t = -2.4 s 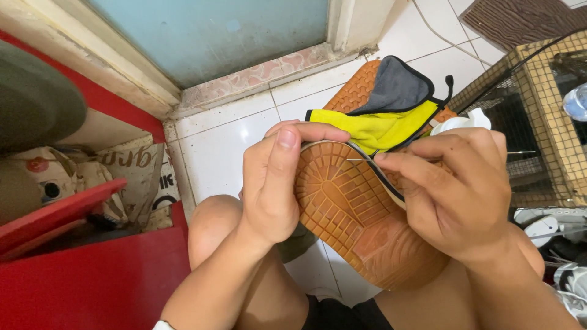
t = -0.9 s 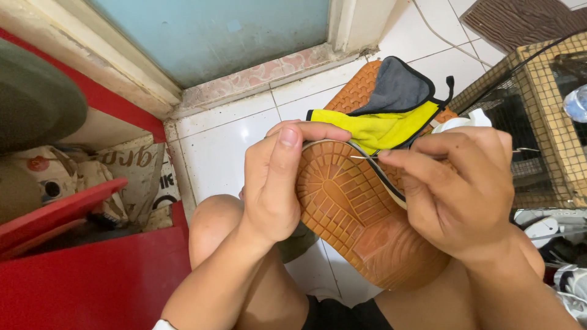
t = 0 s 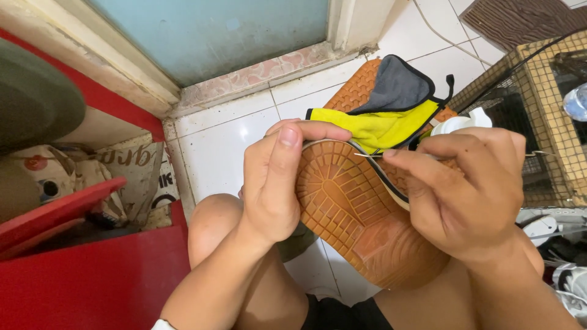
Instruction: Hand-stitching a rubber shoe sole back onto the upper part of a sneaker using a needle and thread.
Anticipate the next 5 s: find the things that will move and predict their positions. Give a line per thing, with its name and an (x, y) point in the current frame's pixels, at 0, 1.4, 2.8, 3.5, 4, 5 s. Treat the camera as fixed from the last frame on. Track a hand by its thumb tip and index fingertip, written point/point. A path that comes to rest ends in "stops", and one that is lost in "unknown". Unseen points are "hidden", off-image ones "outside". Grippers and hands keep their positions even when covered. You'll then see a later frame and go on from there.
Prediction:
thin double-ended metal pick: (448, 156) (448, 171) (452, 172) (457, 176) (454, 174) (461, 185)
right hand: (421, 151)/(388, 157) (412, 166)/(385, 166) (408, 169)/(388, 166) (406, 169)/(385, 169) (404, 169)/(385, 166) (405, 181)/(384, 174)

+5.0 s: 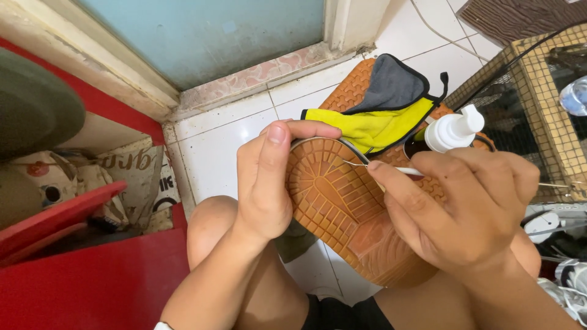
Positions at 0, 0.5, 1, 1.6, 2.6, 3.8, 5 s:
thin double-ended metal pick: (449, 176) (451, 178) (454, 177) (449, 170) (457, 171) (450, 159) (447, 155)
right hand: (395, 174)/(375, 168) (398, 171)/(375, 168) (397, 168)/(377, 168) (397, 164)/(374, 164) (402, 160)/(381, 163) (408, 157)/(384, 165) (410, 153)/(388, 167)

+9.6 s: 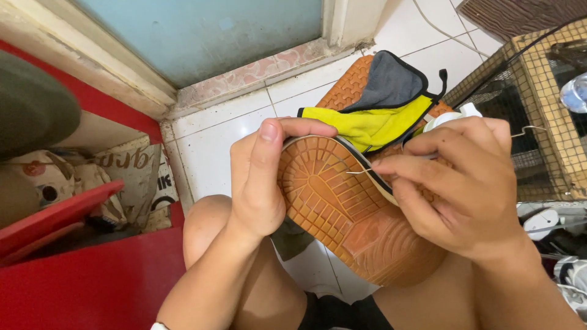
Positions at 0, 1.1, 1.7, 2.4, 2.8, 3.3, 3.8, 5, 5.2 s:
thin double-ended metal pick: (443, 152) (445, 158) (446, 156) (449, 153) (442, 156) (448, 153) (460, 145) (446, 155) (443, 154)
right hand: (400, 159)/(377, 170) (398, 156)/(377, 172) (402, 155)/(377, 171) (407, 154)/(386, 165) (399, 156)/(379, 168) (407, 153)/(386, 165) (422, 148)/(395, 158) (400, 152)/(379, 162) (403, 151)/(379, 160)

